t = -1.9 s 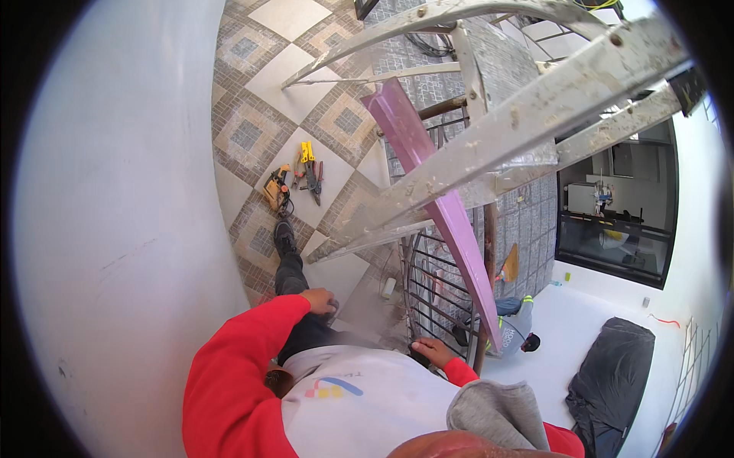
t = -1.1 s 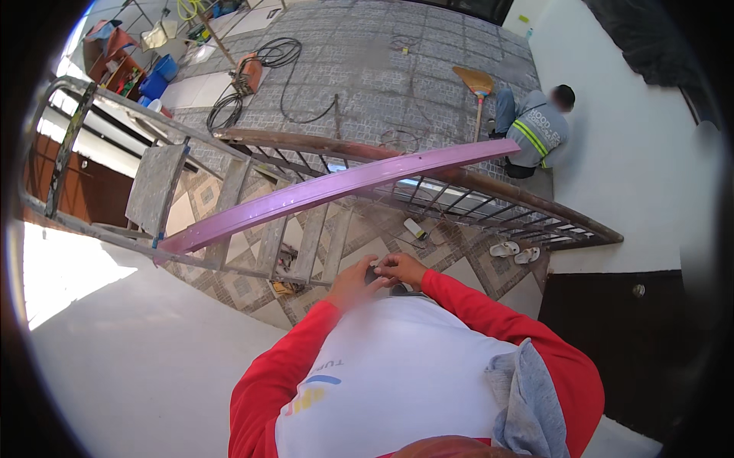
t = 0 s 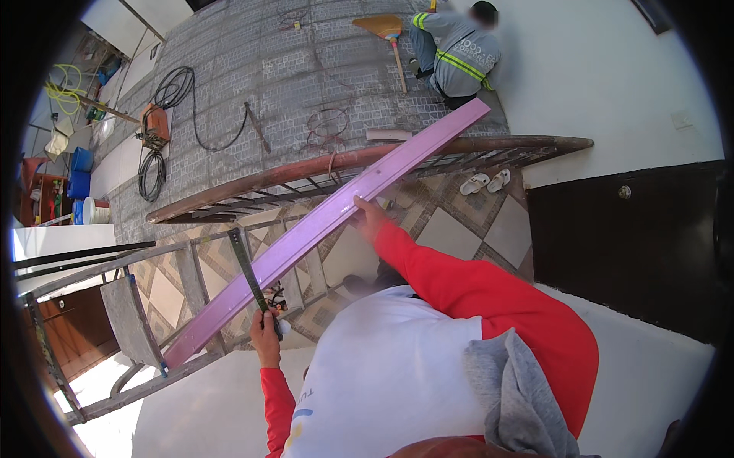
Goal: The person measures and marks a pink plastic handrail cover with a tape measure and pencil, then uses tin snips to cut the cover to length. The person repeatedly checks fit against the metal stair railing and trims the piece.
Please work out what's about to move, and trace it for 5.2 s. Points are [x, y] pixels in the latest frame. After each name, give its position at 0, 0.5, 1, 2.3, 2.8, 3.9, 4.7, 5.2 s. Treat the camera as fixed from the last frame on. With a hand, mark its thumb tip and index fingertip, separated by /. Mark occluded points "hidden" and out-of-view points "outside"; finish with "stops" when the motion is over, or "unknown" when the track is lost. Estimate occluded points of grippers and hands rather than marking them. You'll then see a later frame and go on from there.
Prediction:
long pink handrail cover: [333, 213] [343, 230] [325, 218] stops
black tape measure: [272, 322] [281, 313] [322, 295] [247, 289] [463, 137] [512, 234] [504, 236] [478, 218]
left hand: [268, 312]/[276, 315] [274, 304]/[280, 307] [320, 297]/[321, 293] [211, 296]/[210, 291] [379, 169]/[381, 151] [518, 234]/[503, 223] [503, 259]/[496, 257] [477, 232]/[472, 233]
right hand: [355, 199]/[357, 194] [378, 225]/[374, 218] [345, 272]/[337, 274] [484, 156]/[472, 159] [579, 192]/[574, 190] [528, 226]/[513, 216] [501, 232]/[488, 233] [474, 216]/[463, 221]

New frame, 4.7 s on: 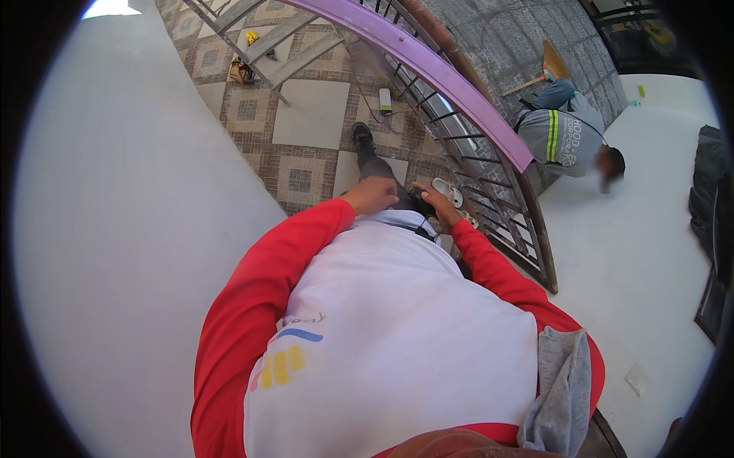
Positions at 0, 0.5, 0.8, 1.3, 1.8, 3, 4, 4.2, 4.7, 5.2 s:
black tape measure: [420, 204] [426, 148] [418, 128] [398, 152] [324, 127] hidden hidden hidden hidden hidden
red-handled tin snips: hidden hidden hidden hidden hidden [264, 50] [278, 52] [278, 49] stops
left hand: [395, 204]/[393, 198] [411, 149]/[407, 146] [407, 127]/[402, 124] [389, 151]/[383, 145] [327, 148]/[321, 146] [272, 60]/[271, 59] [288, 55]/[288, 65] [288, 49]/[288, 60] [289, 47]/[288, 59] [292, 47]/[294, 50]
right hand: [422, 196]/[413, 187] [425, 143]/[414, 140] [419, 115]/[405, 114] [395, 143]/[397, 152] [373, 120]/[378, 107] [250, 27]/[245, 11] [242, 40]/[239, 8] [242, 40]/[240, 8] [243, 42]/[242, 10] [249, 40]/[246, 10]

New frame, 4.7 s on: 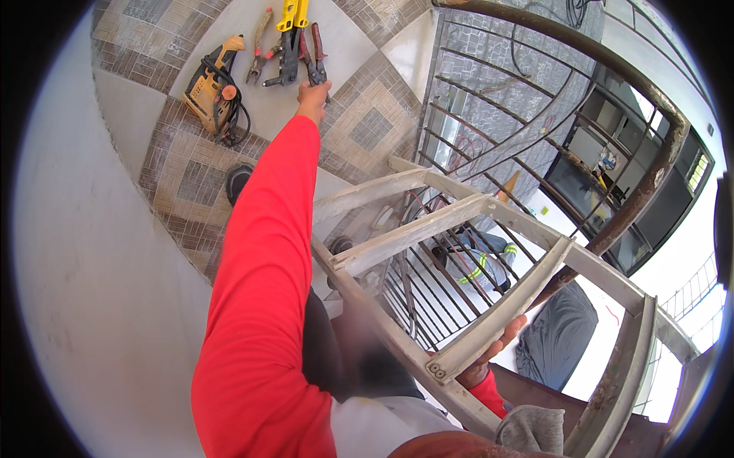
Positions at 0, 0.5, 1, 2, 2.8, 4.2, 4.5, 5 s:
long pink handrail cover: [556, 406] [556, 406] [556, 406] [556, 406] [556, 406] [476, 364] [469, 363] [487, 374]
red-handled tin snips: [315, 71] [324, 69] [289, 135] [459, 428] [450, 385] [432, 376] [432, 381] [437, 383]
left hand: [331, 81]/[306, 84] [334, 79]/[330, 84] [278, 170]/[268, 159] [456, 444]/[460, 439] [445, 387]/[442, 382] [465, 355]/[461, 349] stops
right hand: [422, 357]/[497, 341] [428, 349]/[495, 338] [437, 321]/[489, 305] [438, 429]/[437, 419] [435, 385]/[435, 379] [423, 382]/[419, 376] [424, 390]/[417, 378] [431, 389]/[424, 383]

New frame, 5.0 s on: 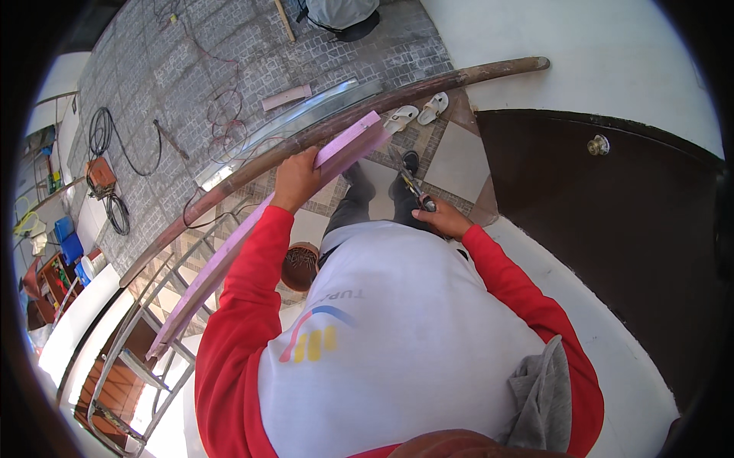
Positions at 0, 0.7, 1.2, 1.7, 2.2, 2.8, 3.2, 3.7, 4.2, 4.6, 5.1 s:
long pink handrail cover: [237, 244] [232, 241] [234, 243] [235, 243] [235, 244] [234, 248] [230, 247] [227, 251] [219, 253] [222, 239] [258, 226]
red-handled tin snips: [414, 187] [415, 185] [409, 175] [408, 169] [407, 170] [409, 179] stops
right hand: [412, 213]/[417, 204] [414, 210]/[417, 202] [404, 199]/[408, 188] [403, 193]/[407, 183] [402, 191]/[407, 184] [404, 199]/[409, 191] [408, 199]/[416, 194] [405, 200]/[411, 195] [411, 202]/[419, 193] [404, 202]/[409, 198] [408, 203]/[416, 193]

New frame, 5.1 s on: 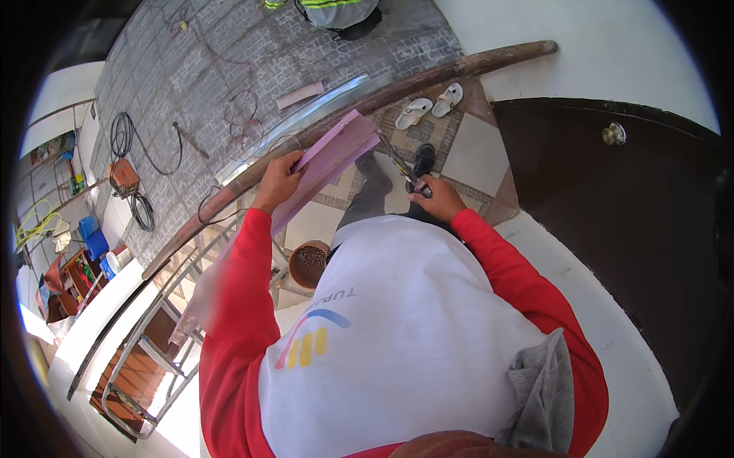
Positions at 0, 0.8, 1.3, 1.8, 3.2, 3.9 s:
left hand: [305, 167]/[304, 157] [301, 163]/[299, 162] [304, 167]/[304, 168] [307, 170]/[305, 171] [305, 176]/[302, 177] [311, 183]/[310, 184]
right hand: [409, 198]/[419, 188] [401, 200]/[406, 169] [402, 195]/[410, 176] [398, 200]/[402, 168] [391, 197]/[398, 165] [393, 200]/[395, 175]

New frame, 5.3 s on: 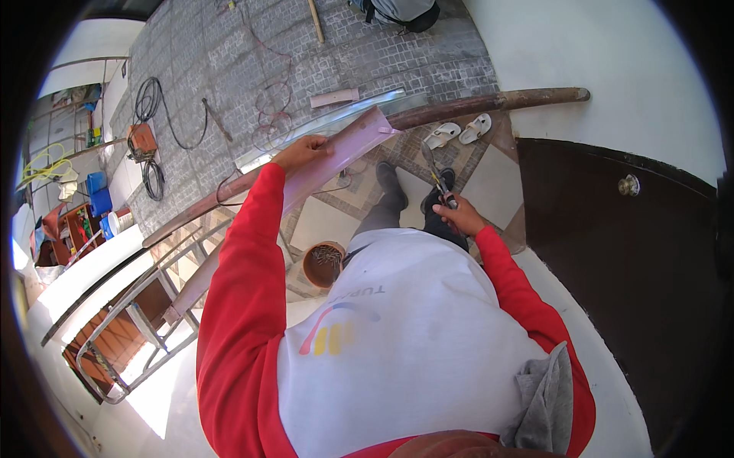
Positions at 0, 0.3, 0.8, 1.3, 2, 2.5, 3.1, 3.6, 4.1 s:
long pink handrail cover: [289, 197] [248, 221] [253, 219] [254, 222] [257, 223] [252, 221] [254, 225] [257, 221] [236, 242]
red-handled tin snips: [442, 187] [436, 182] [393, 162] [390, 159] [395, 164] [409, 174] [436, 170] [448, 188] [444, 197]
left hand: [332, 153]/[331, 152] [324, 154]/[321, 145] [316, 155]/[317, 140] [320, 157]/[323, 145] [324, 158]/[326, 147] [322, 151]/[322, 140] [329, 149]/[325, 151] [318, 156]/[316, 146] [328, 195]/[318, 182]
right hand: [435, 208]/[441, 199] [431, 204]/[434, 194] [411, 184]/[394, 188] [413, 165]/[386, 190] [409, 177]/[398, 189] [412, 191]/[418, 188] [432, 190]/[438, 190] [445, 205]/[451, 209] [441, 216]/[447, 198]

